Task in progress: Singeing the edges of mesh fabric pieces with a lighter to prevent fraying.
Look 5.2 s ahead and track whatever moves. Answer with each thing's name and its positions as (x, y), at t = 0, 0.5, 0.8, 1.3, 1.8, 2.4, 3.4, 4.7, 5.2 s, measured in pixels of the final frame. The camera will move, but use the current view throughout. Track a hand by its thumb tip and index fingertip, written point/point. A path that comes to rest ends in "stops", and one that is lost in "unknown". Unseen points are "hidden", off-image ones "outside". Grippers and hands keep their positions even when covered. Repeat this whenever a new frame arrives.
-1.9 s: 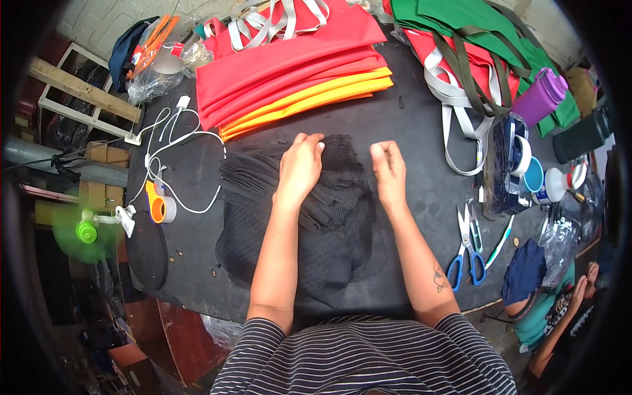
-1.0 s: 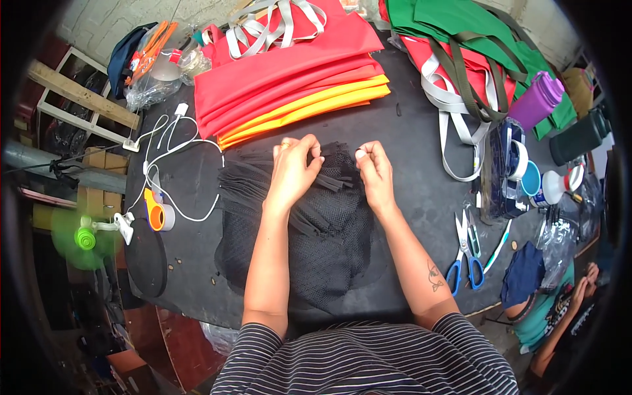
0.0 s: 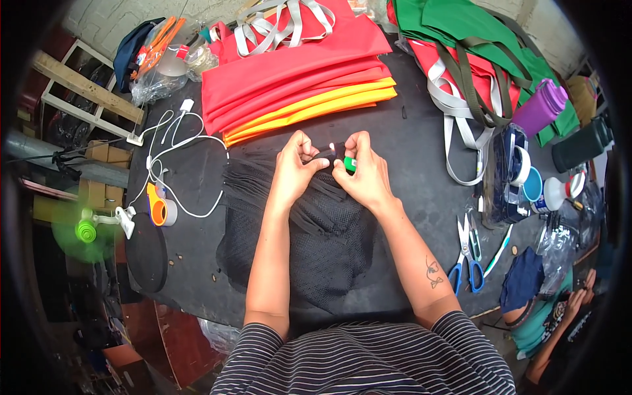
green lighter: (349, 163) (346, 164) (357, 172) (343, 196) (356, 179) (371, 159) (352, 163) (387, 173) (360, 168)
left hand: (325, 162)/(306, 154) (327, 165)/(313, 154) (325, 168)/(320, 155) (317, 150)/(322, 158) (321, 154)/(323, 152) (321, 173)/(321, 158) (330, 160)/(328, 151) (323, 164)/(323, 152) (322, 156)/(321, 151)
right hand: (336, 164)/(352, 144) (328, 160)/(338, 161) (335, 178)/(340, 160) (329, 187)/(338, 186) (384, 163)/(385, 154) (368, 156)/(369, 157) (340, 161)/(355, 145) (387, 157)/(385, 158) (345, 162)/(359, 156)

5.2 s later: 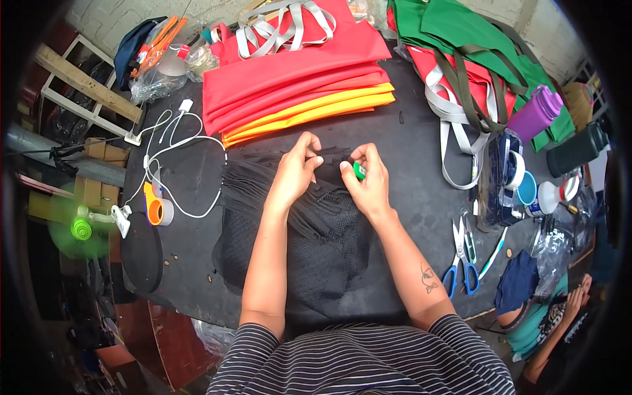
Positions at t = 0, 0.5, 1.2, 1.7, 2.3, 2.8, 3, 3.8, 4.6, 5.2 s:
green lighter: (357, 171) (350, 176) (346, 173) (365, 162) (353, 176) (364, 164) (360, 165) (342, 172) (378, 166) (353, 168)
right hand: (343, 164)/(356, 159) (336, 174)/(346, 156) (328, 172)/(342, 156) (344, 154)/(362, 154) (343, 175)/(357, 157) (341, 159)/(349, 167) (355, 155)/(364, 158) (325, 170)/(334, 165) (371, 169)/(374, 167) (340, 164)/(354, 157)

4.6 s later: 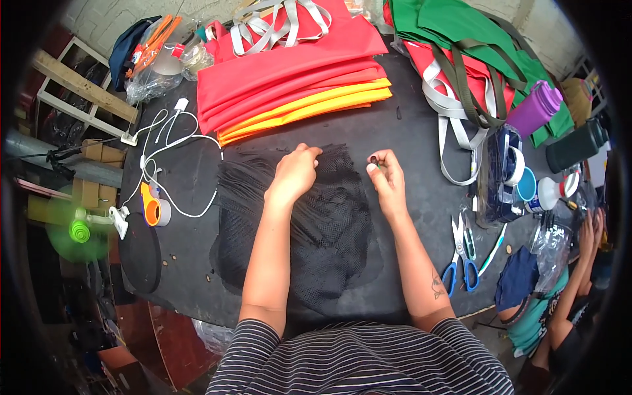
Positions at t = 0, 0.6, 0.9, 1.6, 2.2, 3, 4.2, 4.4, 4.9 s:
green lighter: (375, 163) (350, 165) (342, 163) (336, 170) hidden hidden (341, 176) (342, 176) (354, 174)
left hand: (313, 161)/(316, 150) (314, 163)/(310, 155) (316, 163)/(308, 154) (315, 168)/(311, 161) (313, 159)/(309, 162) (315, 161)/(311, 149) (315, 173)/(313, 168) (313, 172)/(312, 169) (318, 152)/(319, 154)
right hand: (369, 166)/(371, 163) (336, 161)/(350, 154) (330, 164)/(346, 147) (323, 166)/(331, 162) (374, 146)/(370, 147) (344, 167)/(348, 163) (332, 175)/(342, 153) (329, 175)/(343, 156) (332, 170)/(350, 171)

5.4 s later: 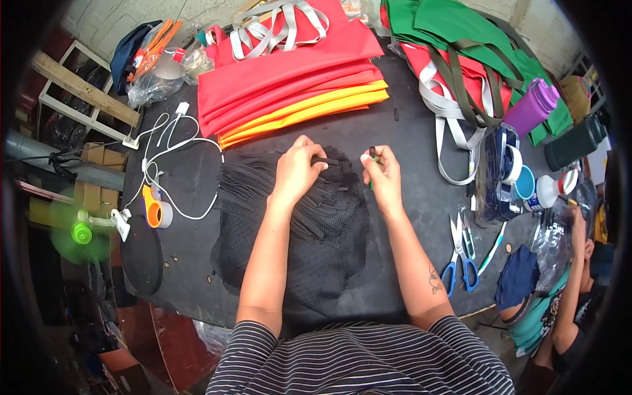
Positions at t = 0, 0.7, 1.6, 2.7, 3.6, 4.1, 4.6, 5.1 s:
green lighter: (372, 161) (347, 165) (346, 162) hidden (348, 169) stops
left hand: (324, 167)/(322, 157) (321, 158)/(320, 150) (321, 159)/(320, 151) (322, 166)/(314, 160) (324, 161)/(321, 158) (325, 156)/(322, 154) stops
right hand: (360, 158)/(366, 156) (335, 162)/(350, 143) (327, 159)/(336, 156) (355, 159)/(360, 159) (336, 167)/(351, 152) (333, 163)/(349, 149) (334, 160)/(350, 149) (337, 165)/(350, 149)

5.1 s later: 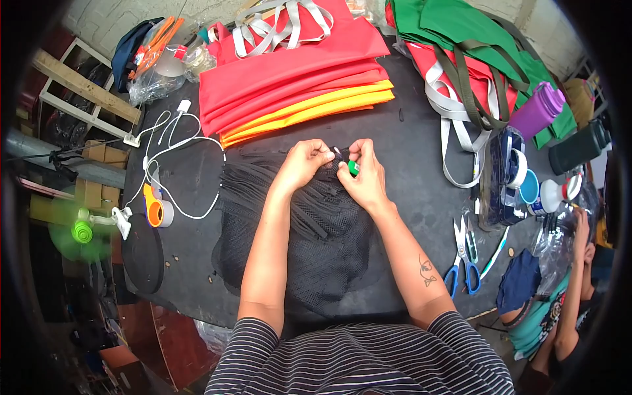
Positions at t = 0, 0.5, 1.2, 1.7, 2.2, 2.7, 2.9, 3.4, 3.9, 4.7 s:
green lighter: (352, 168) (351, 164) (361, 209) (358, 177) (348, 172) (346, 172) (352, 174) (365, 171) (360, 161) (356, 157)
left hand: (333, 155)/(329, 159) (329, 158)/(326, 160) (323, 160)/(323, 161) (318, 178)/(316, 164) (323, 163)/(325, 158) (325, 164)/(326, 156) (324, 161)/(324, 159) (323, 149)/(325, 153) (330, 150)/(328, 152) (331, 154)/(329, 157)
right hand: (341, 166)/(354, 150) (331, 162)/(342, 163) (346, 207)/(343, 192) (349, 179)/(354, 171) (337, 169)/(350, 152) (335, 171)/(348, 152) (336, 170)/(353, 154) (365, 148)/(361, 144) (347, 152)/(361, 141) (336, 152)/(341, 154)

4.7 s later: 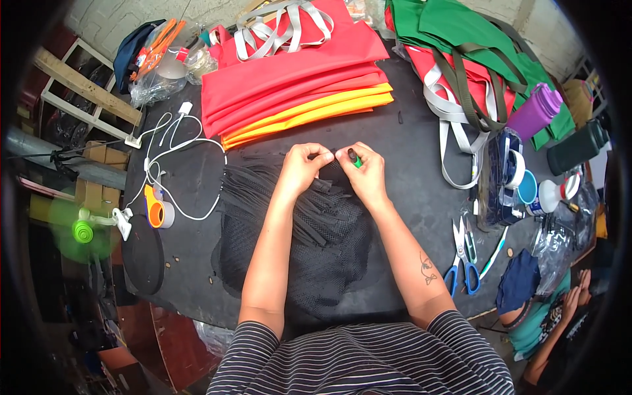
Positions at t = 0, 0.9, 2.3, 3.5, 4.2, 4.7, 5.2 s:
green lighter: (355, 159) (357, 197) (337, 158) (341, 200) (348, 182) (352, 169) (351, 165)
left hand: (331, 157)/(329, 159) (322, 158)/(317, 151) (320, 156)/(314, 140) (314, 159)/(310, 150) (324, 159)/(326, 160) stops
right hand: (336, 155)/(341, 156) (341, 200)/(343, 187) (319, 162)/(336, 139) (329, 204)/(328, 182) (350, 158)/(354, 154) (340, 167)/(351, 151) (330, 160)/(335, 160)

